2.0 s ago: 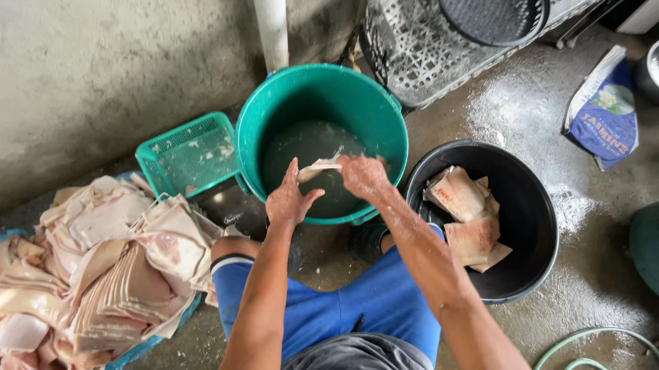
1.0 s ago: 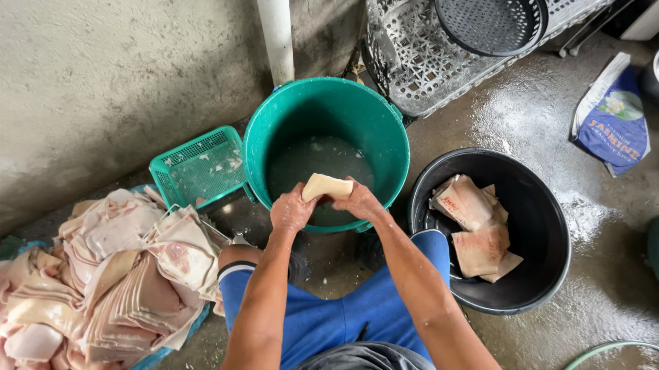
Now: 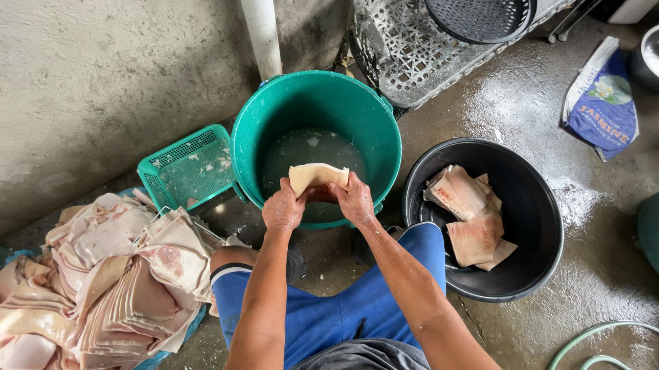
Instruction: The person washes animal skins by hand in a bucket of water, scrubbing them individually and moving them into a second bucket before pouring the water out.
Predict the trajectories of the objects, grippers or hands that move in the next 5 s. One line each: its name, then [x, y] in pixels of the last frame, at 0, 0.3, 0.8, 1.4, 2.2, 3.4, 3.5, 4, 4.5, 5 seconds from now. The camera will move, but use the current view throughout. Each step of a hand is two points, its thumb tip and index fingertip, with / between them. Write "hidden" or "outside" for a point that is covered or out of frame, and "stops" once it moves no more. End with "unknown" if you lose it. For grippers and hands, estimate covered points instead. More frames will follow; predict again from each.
pale pig skin piece with red stamp: [318, 179] [319, 178] [316, 177] [371, 175] [503, 223] [505, 270] [505, 270] [505, 270] [505, 270] hidden
large green plastic bucket: [316, 150] [316, 150] [316, 150] [316, 150] [316, 150] [316, 150] [316, 150] [324, 207] [314, 220] [288, 219]
left hand: [312, 188]/[289, 188] [312, 189]/[289, 188] [312, 187]/[289, 188] [397, 162]/[371, 152] [559, 182]/[565, 159] [393, 172]/[385, 153] [369, 182]/[365, 172] [291, 224]/[285, 218] [270, 222]/[260, 213] [251, 237]/[244, 222]
right hand: [332, 183]/[343, 181] [330, 185]/[341, 181] [332, 184]/[342, 181] [408, 171]/[416, 163] [573, 219]/[593, 229] [416, 178]/[419, 167] [408, 187]/[412, 177] [419, 245]/[430, 254] [403, 261]/[409, 259] [387, 257]/[390, 244]

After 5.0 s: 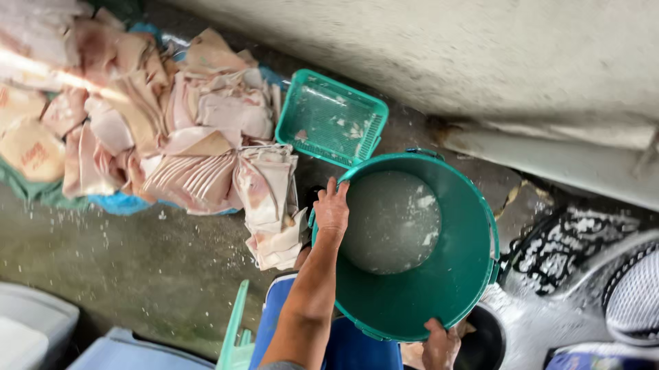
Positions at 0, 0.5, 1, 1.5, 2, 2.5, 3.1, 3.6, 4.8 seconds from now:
large green plastic bucket: [404, 245] [408, 245] [393, 267] [382, 252] [387, 228] [368, 187] [373, 171] [371, 171] [361, 174]
left hand: [340, 201]/[346, 183] [336, 194]/[338, 175] [320, 240]/[316, 213] [311, 219]/[304, 206] [312, 194]/[306, 181] [300, 182]/[291, 168] [314, 195]/[291, 178] [309, 189]/[288, 175] [295, 176]/[283, 154]
right hand: [428, 321]/[436, 309] [434, 318]/[441, 301] [439, 326]/[445, 304] [439, 306]/[442, 296] [447, 275]/[452, 271] [418, 152]/[421, 123] [406, 117]/[395, 95] [391, 96]/[377, 84] [386, 93]/[375, 83]

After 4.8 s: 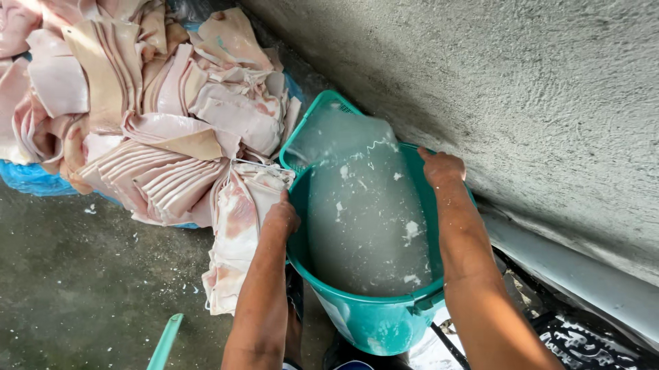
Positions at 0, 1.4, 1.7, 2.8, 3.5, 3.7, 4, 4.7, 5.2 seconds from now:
large green plastic bucket: [376, 247] [361, 255] [363, 256] [363, 265] [369, 263] [364, 263] [367, 262] [366, 263] [361, 256]
left hand: [290, 222]/[281, 187] [277, 210]/[280, 174] [284, 199]/[289, 171] [309, 197]/[305, 192] [294, 208]/[291, 200] [287, 210]/[288, 196] [283, 210]/[287, 193] [288, 226]/[290, 192] [324, 298]/[326, 255]
right hand: [434, 162]/[421, 145] [434, 190]/[421, 161] [443, 194]/[429, 165] [437, 198]/[422, 177] [431, 190]/[427, 178] [429, 190]/[424, 179] [442, 191]/[440, 188] [444, 257]/[454, 241] [385, 286]/[394, 254]

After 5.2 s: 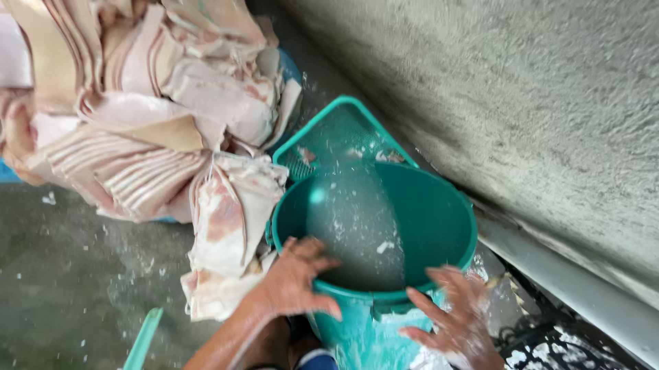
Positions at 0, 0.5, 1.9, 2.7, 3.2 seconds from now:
large green plastic bucket: [373, 267] [368, 262] [386, 265] [389, 257] [403, 273]
left hand: [331, 316]/[332, 263] [362, 289]/[360, 269] [362, 194]/[363, 168] [355, 154]/[355, 129] [368, 166]/[366, 143]
right hand: [400, 302]/[413, 267] [400, 299]/[397, 272] [405, 214]/[382, 171] [387, 175]/[375, 137] [398, 186]/[389, 146]

